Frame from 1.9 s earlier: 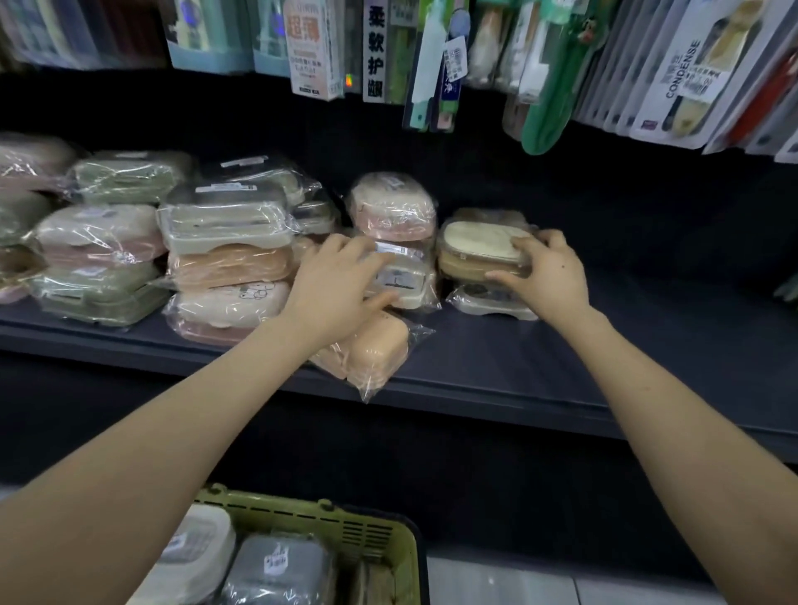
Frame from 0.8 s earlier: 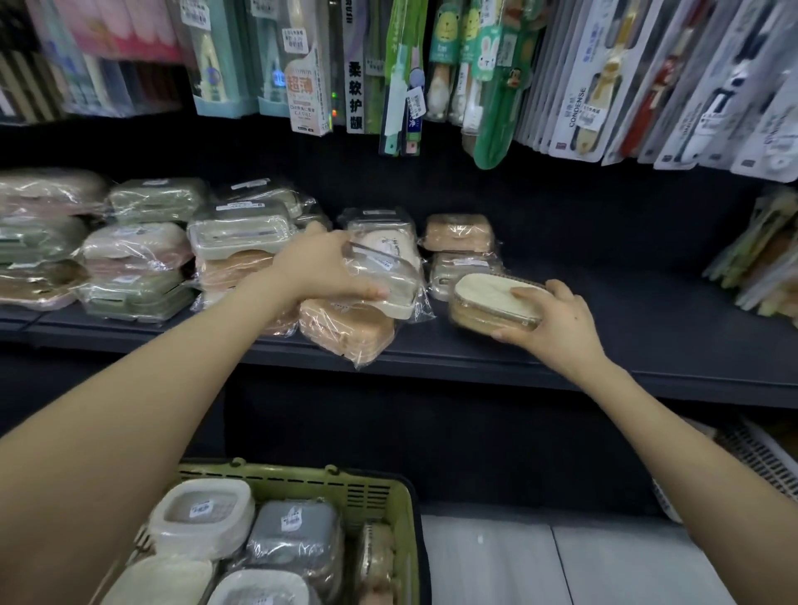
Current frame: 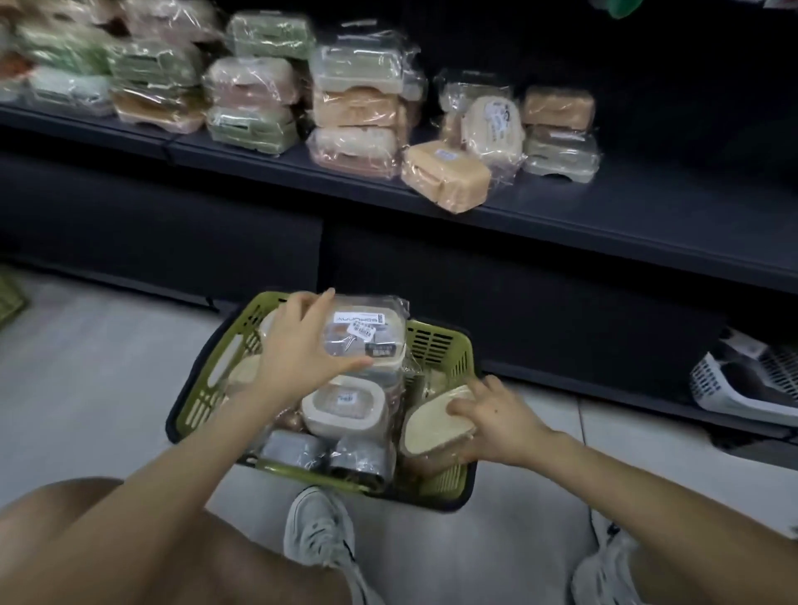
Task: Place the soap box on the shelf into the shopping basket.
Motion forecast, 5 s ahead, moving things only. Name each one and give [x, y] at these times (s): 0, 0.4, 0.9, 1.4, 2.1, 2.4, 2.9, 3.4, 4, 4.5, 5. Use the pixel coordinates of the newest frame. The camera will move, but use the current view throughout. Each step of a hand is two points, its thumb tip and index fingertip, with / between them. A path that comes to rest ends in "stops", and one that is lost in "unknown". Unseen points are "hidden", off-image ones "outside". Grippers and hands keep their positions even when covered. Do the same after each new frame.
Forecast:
oval amber soap box with cream lid: [440, 428] [417, 462] [423, 463] stops
clear-lidded soap box: [363, 334] [351, 376] [359, 395] [439, 371] [423, 371] [432, 366] stops
peach soap box: [445, 176] [445, 176] [445, 176] [445, 176] [445, 176] [445, 176] [454, 188] [474, 197] [474, 200] [372, 276] [336, 346]
clear-lidded soap box: [561, 153] [561, 153] [561, 153] [561, 153] [561, 153] [561, 153] [561, 153] [568, 166] [597, 201] [493, 335] [417, 406]
left hand: [373, 359]/[330, 287] [358, 396]/[320, 331] [368, 417]/[340, 350] [371, 421]/[360, 362] [362, 430]/[359, 389] [388, 365]/[373, 349] [470, 197]/[456, 169] [502, 190]/[487, 176] [488, 214]/[483, 161] [382, 299]/[366, 245] [346, 370]/[327, 315]
right hand: [456, 467]/[450, 422] [441, 511]/[436, 474] [407, 433]/[407, 383] [447, 379]/[438, 338] [424, 380]/[424, 342] [458, 313]/[466, 292] [545, 177]/[567, 152] [565, 171]/[589, 168] [586, 196]/[614, 165] [487, 353]/[506, 309] [402, 427]/[406, 389]

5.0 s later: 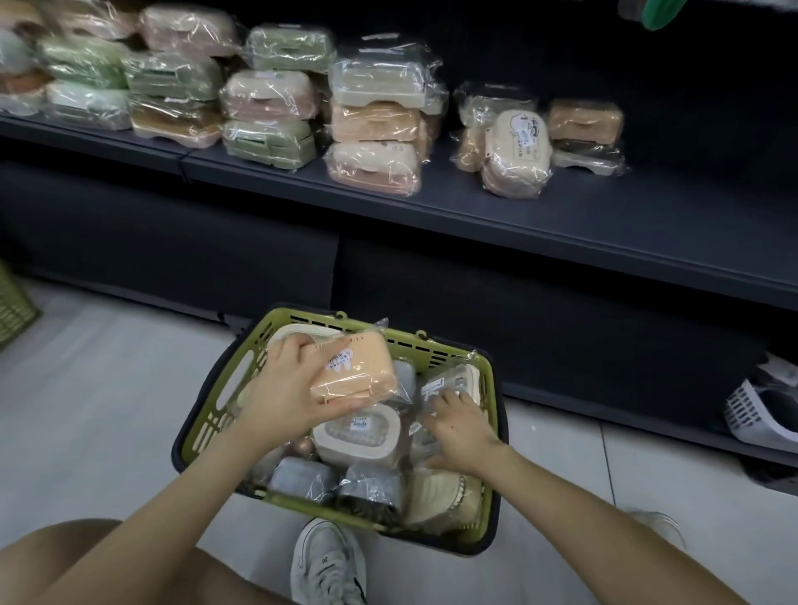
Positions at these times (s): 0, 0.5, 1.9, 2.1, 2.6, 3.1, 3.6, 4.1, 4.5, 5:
peach soap box: [352, 369] [366, 399] [426, 492] [433, 489] stops
white and pink cartoon soap box: [517, 152] [517, 152] [517, 152] [517, 152] [517, 152] [542, 150] [597, 166] [610, 166] [543, 266] [380, 366]
peach soap box: [470, 148] [470, 148] [470, 148] [470, 148] [470, 148] [470, 148] [504, 161] [513, 181] [407, 249] [310, 332]
left hand: [364, 399]/[343, 337] [373, 427]/[361, 367] [344, 474]/[354, 431] [359, 432]/[355, 403] [434, 210]/[434, 197] [482, 152]/[481, 130] [505, 181]/[498, 142] [519, 196]/[512, 155] [399, 279]/[399, 227] [313, 346]/[308, 320]
right hand: [420, 455]/[423, 413] [431, 406]/[428, 360] [419, 517]/[420, 483] [416, 450]/[418, 421] [535, 190]/[568, 168] [525, 168]/[570, 141] [582, 178]/[625, 159] [597, 179]/[638, 161] [545, 295]/[579, 246] [390, 381]/[380, 338]

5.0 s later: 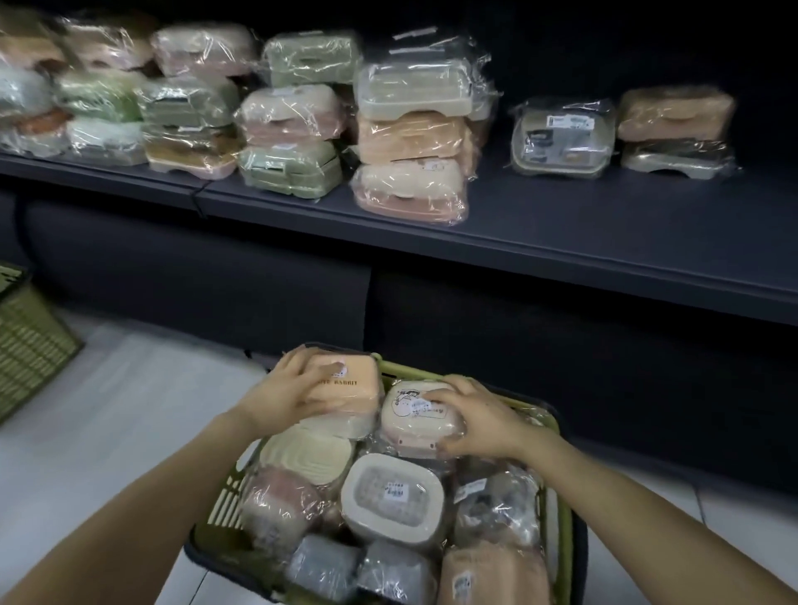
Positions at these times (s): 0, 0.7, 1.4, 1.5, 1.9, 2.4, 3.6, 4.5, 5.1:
clear-lidded soap box: [562, 138] [562, 138] [573, 136] [572, 137] [575, 139] [537, 229] [302, 452] hidden hidden
peach soap box: [675, 115] [675, 115] [659, 117] [658, 117] [692, 134] [702, 251] [387, 496] hidden hidden
left hand: [342, 404]/[338, 367] [434, 334]/[438, 315] [565, 171]/[568, 101] [562, 178]/[571, 99] [566, 173]/[574, 101] [525, 282]/[528, 181] [309, 464]/[318, 406] [575, 132]/[575, 132] [599, 120]/[588, 110]
right hand: [434, 445]/[420, 389] [572, 259]/[567, 251] [644, 141]/[684, 78] [642, 141]/[674, 88] [676, 155]/[716, 111] [689, 288]/[741, 228] [388, 512]/[410, 485] [706, 205]/[733, 179] [679, 152]/[703, 126]

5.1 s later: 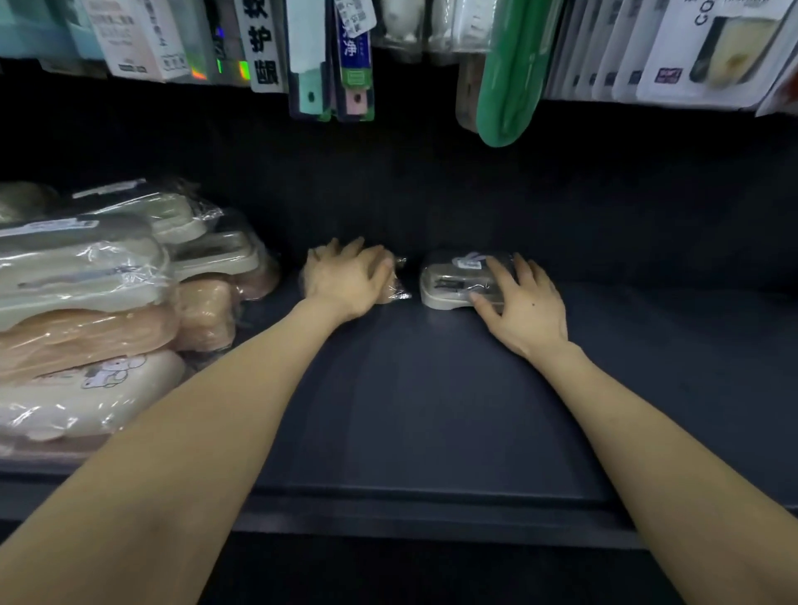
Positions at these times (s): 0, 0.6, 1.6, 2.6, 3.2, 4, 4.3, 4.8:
peach soap box: [355, 277] [366, 320] outside outside outside hidden hidden hidden
clear-lidded soap box: [466, 283] [483, 332] outside outside outside outside stops
clear-lidded soap box: [77, 268] [77, 268] [77, 268] [77, 268] [77, 268] [77, 268] [44, 260] [174, 273]
peach soap box: [85, 339] [85, 339] [85, 339] [85, 339] [85, 339] [85, 339] [63, 341] [92, 309]
left hand: [385, 260]/[380, 245] [396, 317]/[381, 289] outside/[50, 604] outside unknown
right hand: [471, 289]/[492, 258] [494, 347]/[523, 331] outside/[398, 604] outside outside [3, 381]/[128, 244] [10, 295]/[81, 190] [179, 301]/[229, 238]

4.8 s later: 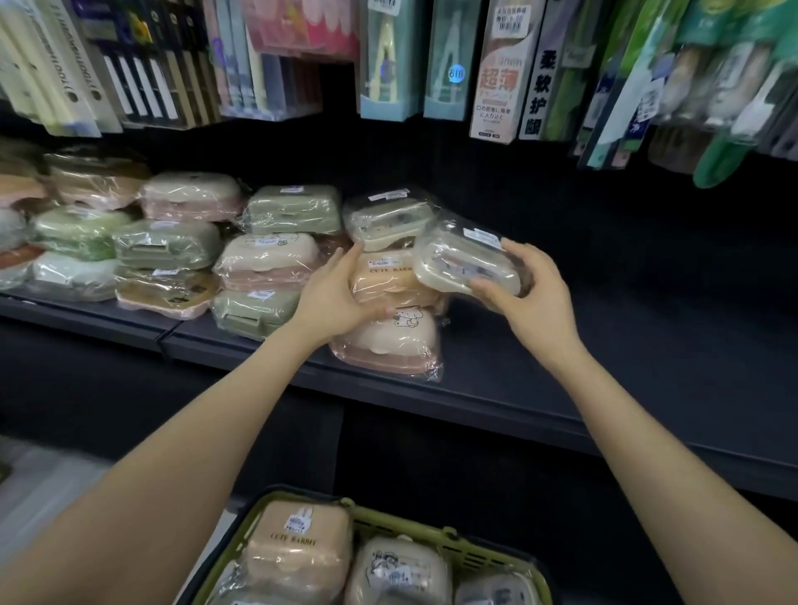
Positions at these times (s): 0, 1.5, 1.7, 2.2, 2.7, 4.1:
clear-lidded soap box: [468, 261] [503, 576] [502, 579] [493, 581] [518, 594] [518, 594]
peach soap box: [391, 277] outside outside outside outside outside
clear-lidded soap box: [391, 218] [391, 218] [391, 218] [391, 218] [391, 218] [393, 255]
white and pink cartoon soap box: [389, 341] [389, 341] [389, 341] [389, 341] [389, 341] [463, 344]
left hand: [397, 308]/[361, 240] outside/[290, 582] outside/[298, 576] outside/[309, 573] [308, 451]/[318, 417] [382, 292]/[374, 212]
right hand: [474, 279]/[498, 240] outside/[528, 572] outside/[520, 561] outside/[503, 551] [409, 391]/[450, 348] [442, 366]/[480, 323]

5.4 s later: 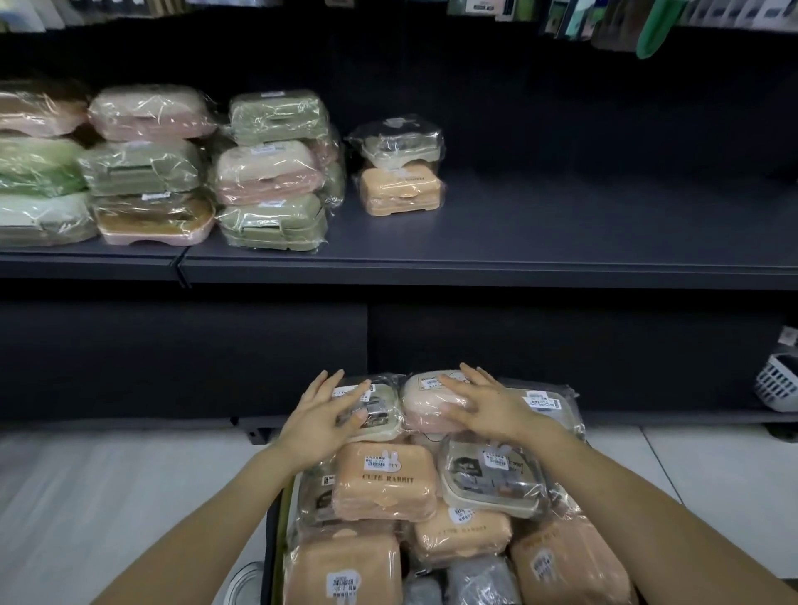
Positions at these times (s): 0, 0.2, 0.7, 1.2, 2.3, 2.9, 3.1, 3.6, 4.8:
clear-lidded soap box: [367, 408] [366, 405] [339, 396] [339, 396] [339, 396] [339, 396] [339, 396] [339, 396] hidden
white and pink cartoon soap box: [438, 402] [438, 401] [447, 388] stops
green soap box: [278, 117] [278, 117] [278, 117] [278, 117] [361, 112] [444, 410] [445, 422] [435, 437] hidden
peach soap box: [400, 190] [400, 190] [400, 190] [395, 186] [472, 227] [537, 440] [535, 451] [529, 444] hidden
left hand: [365, 408]/[368, 379] [373, 405]/[367, 375] [386, 268]/[389, 263] [342, 154]/[327, 118] [374, 119]/[370, 84] [456, 422]/[444, 384] [455, 458]/[449, 396] [432, 463]/[446, 399] [337, 184]/[324, 131]
right hand: [440, 407]/[438, 372] [444, 403]/[439, 374] [462, 229]/[468, 211] [398, 187]/[423, 155] [472, 256]/[494, 217] [528, 471]/[555, 421] [512, 479]/[550, 441] [522, 456]/[541, 415] [375, 171]/[428, 131]

